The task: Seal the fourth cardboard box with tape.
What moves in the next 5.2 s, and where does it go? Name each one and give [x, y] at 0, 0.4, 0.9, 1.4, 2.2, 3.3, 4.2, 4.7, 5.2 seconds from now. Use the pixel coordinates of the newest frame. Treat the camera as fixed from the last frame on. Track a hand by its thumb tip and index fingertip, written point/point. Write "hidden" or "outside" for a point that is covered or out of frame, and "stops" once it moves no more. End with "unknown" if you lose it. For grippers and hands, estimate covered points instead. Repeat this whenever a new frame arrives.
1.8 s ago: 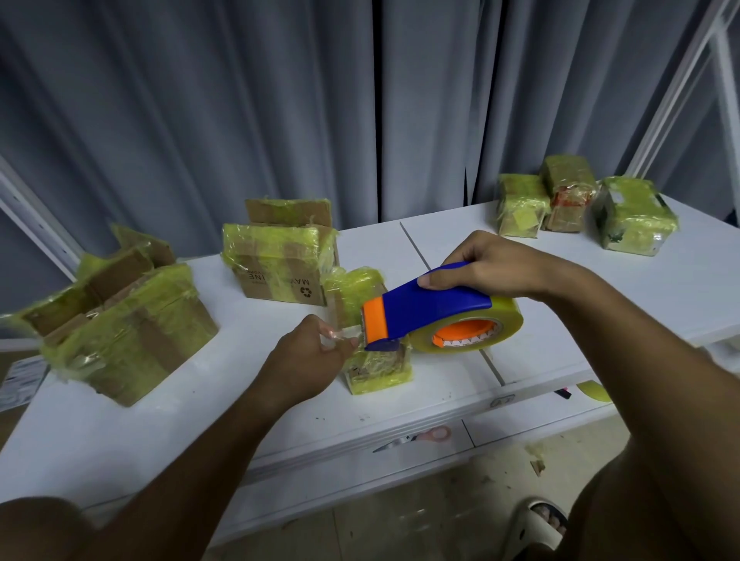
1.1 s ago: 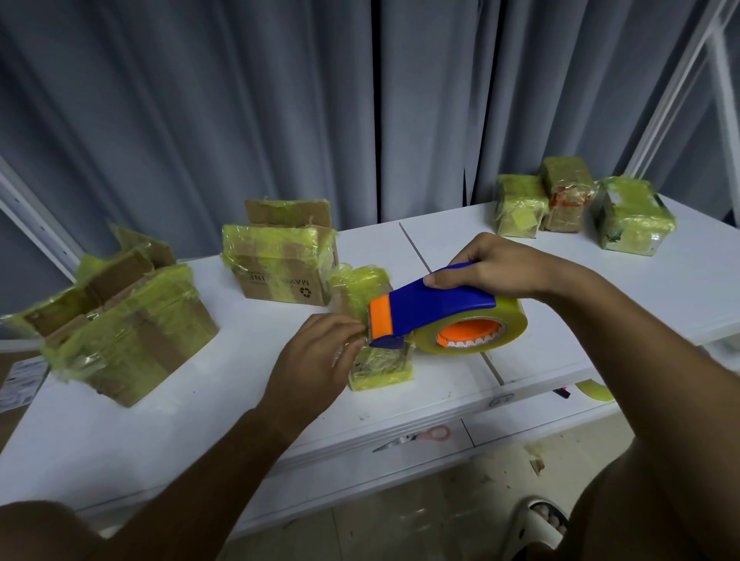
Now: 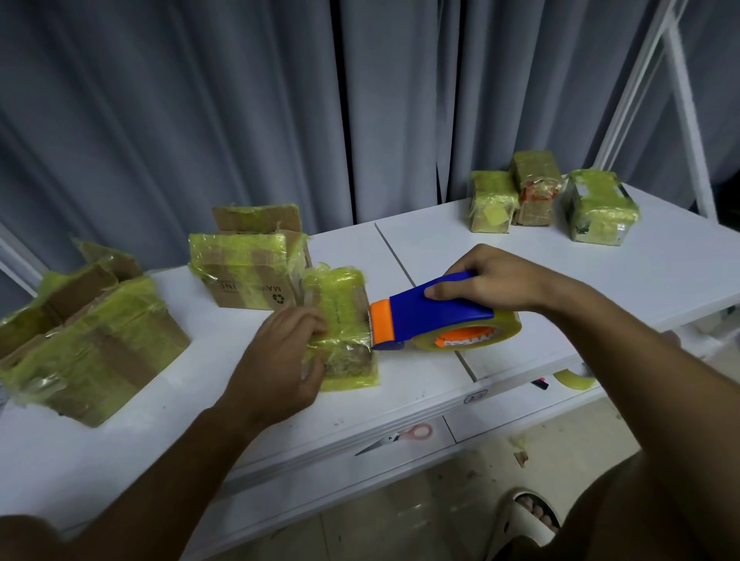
blue and orange tape dispenser: [445, 315] [440, 313] [456, 318] [443, 325] [446, 342] [455, 303] [459, 305] [468, 311] [443, 315]
small yellow-taped cardboard box: [340, 327] [336, 327] [338, 327] [338, 326] [350, 328] [351, 328] [330, 328] [324, 329] [322, 329]
left hand: [322, 355]/[325, 327] [360, 341]/[352, 317] [355, 341]/[353, 317] [358, 334]/[359, 314] [381, 349]/[373, 322] [377, 348]/[372, 327] [348, 359]/[363, 315] [346, 364]/[359, 315] [350, 352]/[352, 330]
right hand: [423, 283]/[440, 303] [414, 276]/[438, 301] [431, 302]/[454, 313] [407, 297]/[438, 290] [398, 323]/[429, 304] [410, 275]/[446, 274] [415, 277]/[450, 281] [423, 279]/[454, 291] [408, 275]/[429, 293]

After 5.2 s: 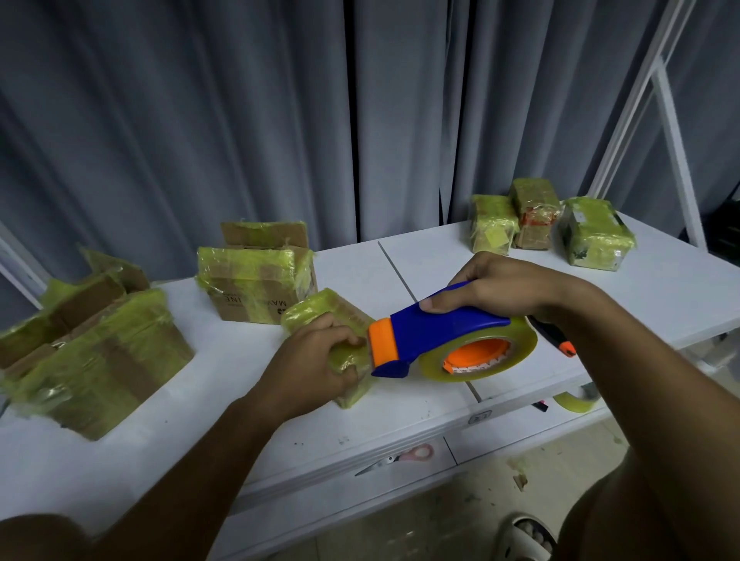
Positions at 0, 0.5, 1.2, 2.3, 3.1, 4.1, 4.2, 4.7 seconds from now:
blue and orange tape dispenser: [453, 335] [420, 325] [401, 316] [417, 324] [414, 324] [417, 329] stops
left hand: [359, 369]/[361, 347] [326, 354]/[337, 349] [321, 340]/[334, 342] [309, 356]/[318, 358] [321, 358]/[293, 355] [334, 371]/[333, 344] [333, 371]/[332, 343] [336, 369]/[324, 338]
right hand: [421, 296]/[440, 313] [398, 287]/[412, 306] [384, 283]/[395, 302] [404, 291]/[415, 308] [387, 295]/[404, 308] [392, 297]/[408, 311] stops

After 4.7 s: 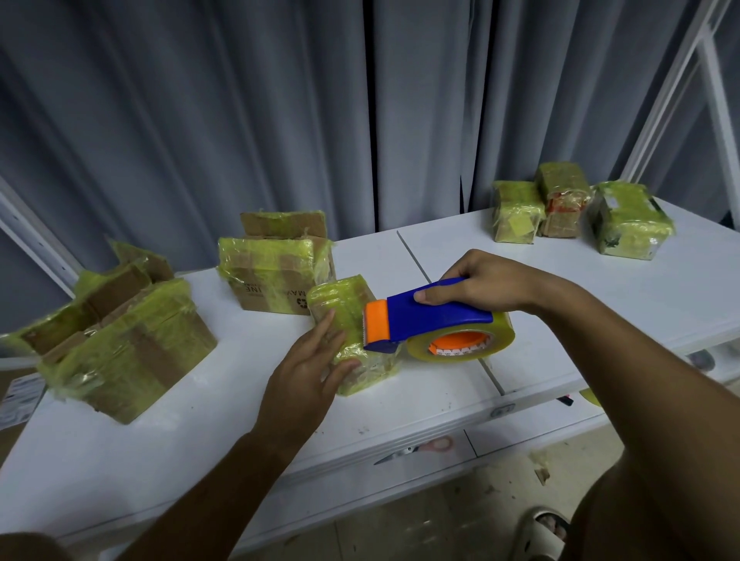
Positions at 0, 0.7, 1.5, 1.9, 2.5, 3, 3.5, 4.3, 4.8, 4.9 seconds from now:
blue and orange tape dispenser: [439, 320] [463, 325] [470, 325] [457, 331] [442, 325] [441, 324] [445, 325] [470, 297] [527, 240] [532, 232]
small yellow-taped cardboard box: [353, 335] [348, 332] [349, 329] [350, 330] [352, 331] [354, 331] [354, 332] [379, 303] [443, 243] [449, 232]
left hand: [356, 360]/[344, 328] [334, 355]/[334, 324] [363, 345]/[368, 315] [364, 347]/[369, 318] [366, 358]/[371, 335] [386, 347]/[370, 311] [387, 352]/[380, 306] [406, 311]/[409, 265] [469, 247]/[478, 221] [474, 235]/[483, 216]
right hand: [417, 288]/[429, 299] [440, 295]/[459, 314] [458, 296]/[466, 313] [427, 309]/[456, 326] [408, 307]/[441, 305] [403, 307]/[438, 308] [410, 309]/[444, 312] [432, 281]/[471, 283] [506, 225]/[535, 227] [509, 211]/[538, 218]

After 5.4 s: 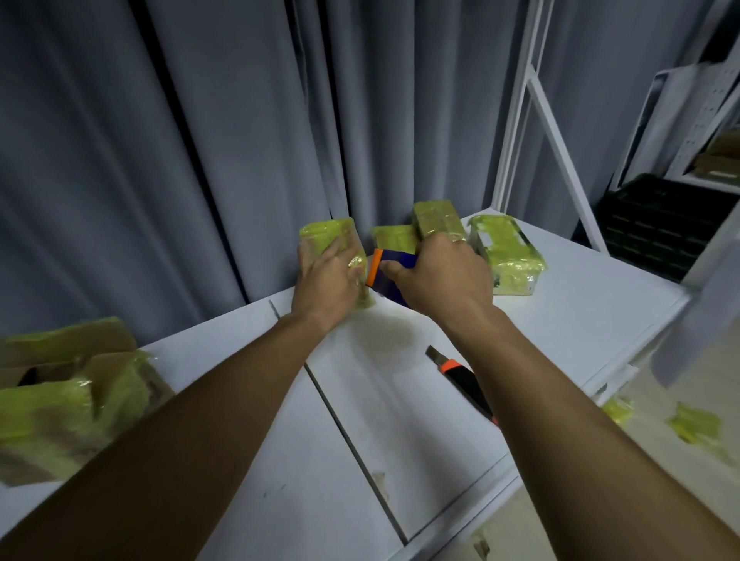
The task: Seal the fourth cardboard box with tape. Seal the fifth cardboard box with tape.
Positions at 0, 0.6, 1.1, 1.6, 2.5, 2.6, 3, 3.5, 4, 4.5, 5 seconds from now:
blue and orange tape dispenser: [414, 281] [420, 279] [401, 284] [338, 320] [206, 396] [199, 396] [214, 405] [226, 425] [226, 419] [253, 394] [213, 399]
small yellow-taped cardboard box: [335, 263] [346, 266] [342, 264] [320, 277] stops
taped cardboard box with recycling logo: [75, 407] [75, 407] [75, 407] [75, 407] [73, 406] [71, 408] [119, 420] [123, 464] [132, 461] [117, 487] [139, 515]
left hand: [354, 265]/[358, 250] [366, 273]/[367, 255] [373, 295]/[360, 288] [278, 330]/[273, 320] [103, 416]/[92, 385] [109, 415]/[107, 391] [74, 484]/[90, 440] [111, 553]/[87, 466] [84, 539]/[96, 480] [120, 538]/[131, 471] outside/[152, 477]
right hand: [388, 257]/[422, 272] [397, 259]/[424, 265] [375, 263]/[406, 273] [301, 306]/[340, 296] [142, 396]/[199, 355] [140, 394]/[193, 356] [153, 407]/[209, 366] [168, 423]/[221, 388] [169, 416]/[223, 385] [202, 370]/[244, 349] [154, 343]/[204, 358]

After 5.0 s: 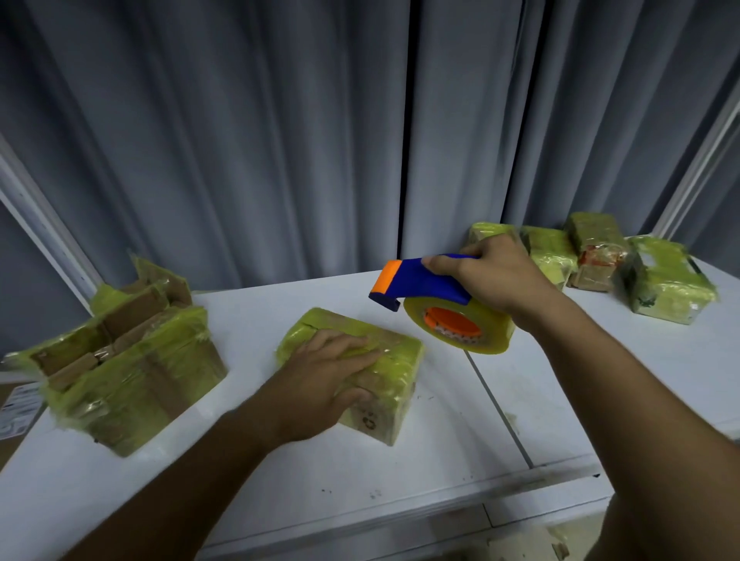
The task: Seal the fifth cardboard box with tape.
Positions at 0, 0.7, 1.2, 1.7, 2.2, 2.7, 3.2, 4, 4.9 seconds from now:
blue and orange tape dispenser: [445, 301] [412, 318] [386, 327] [382, 332] [380, 335] [379, 338] [407, 338] [408, 340] [452, 339]
taped cardboard box with recycling logo: [351, 371] [388, 396] [386, 402] [386, 405] [386, 405] [386, 405] [386, 403] [385, 402] [388, 397]
left hand: [372, 384]/[384, 342] [387, 426]/[399, 375] [370, 420]/[386, 383] [286, 350]/[299, 351] [318, 357]/[322, 352] [322, 364]/[319, 349] [306, 362]/[316, 350] [328, 338]/[322, 342] [349, 340]/[329, 338]
right hand: [424, 254]/[441, 274] [388, 261]/[406, 276] [364, 267]/[382, 280] [353, 278]/[378, 292] [351, 277]/[377, 292] [346, 283]/[373, 303] [375, 283]/[401, 297] [372, 284]/[399, 300] [409, 289]/[435, 308]

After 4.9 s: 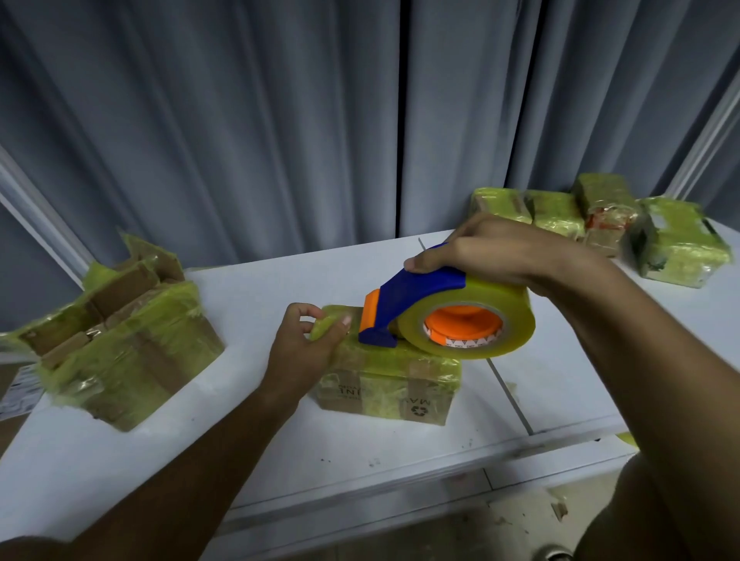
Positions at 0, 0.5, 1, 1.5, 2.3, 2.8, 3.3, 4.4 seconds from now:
blue and orange tape dispenser: [449, 307] [477, 309] [475, 314] [438, 310] [456, 314] [455, 320] [449, 321] [462, 315]
taped cardboard box with recycling logo: [385, 368] [377, 363] [378, 360] [348, 350] [301, 334] [303, 332] [300, 332] [332, 323]
left hand: [344, 311]/[324, 310] [338, 313]/[315, 312] [381, 351]/[373, 322] [351, 361]/[340, 314] [344, 355]/[325, 296] [363, 332]/[355, 290] [363, 333]/[356, 296] [373, 334]/[366, 325]
right hand: [403, 255]/[431, 276] [439, 260]/[463, 279] [435, 260]/[457, 279] [409, 262]/[431, 285] [424, 273]/[447, 289] [427, 279]/[448, 294] [410, 298]/[429, 286] [421, 281]/[444, 281]

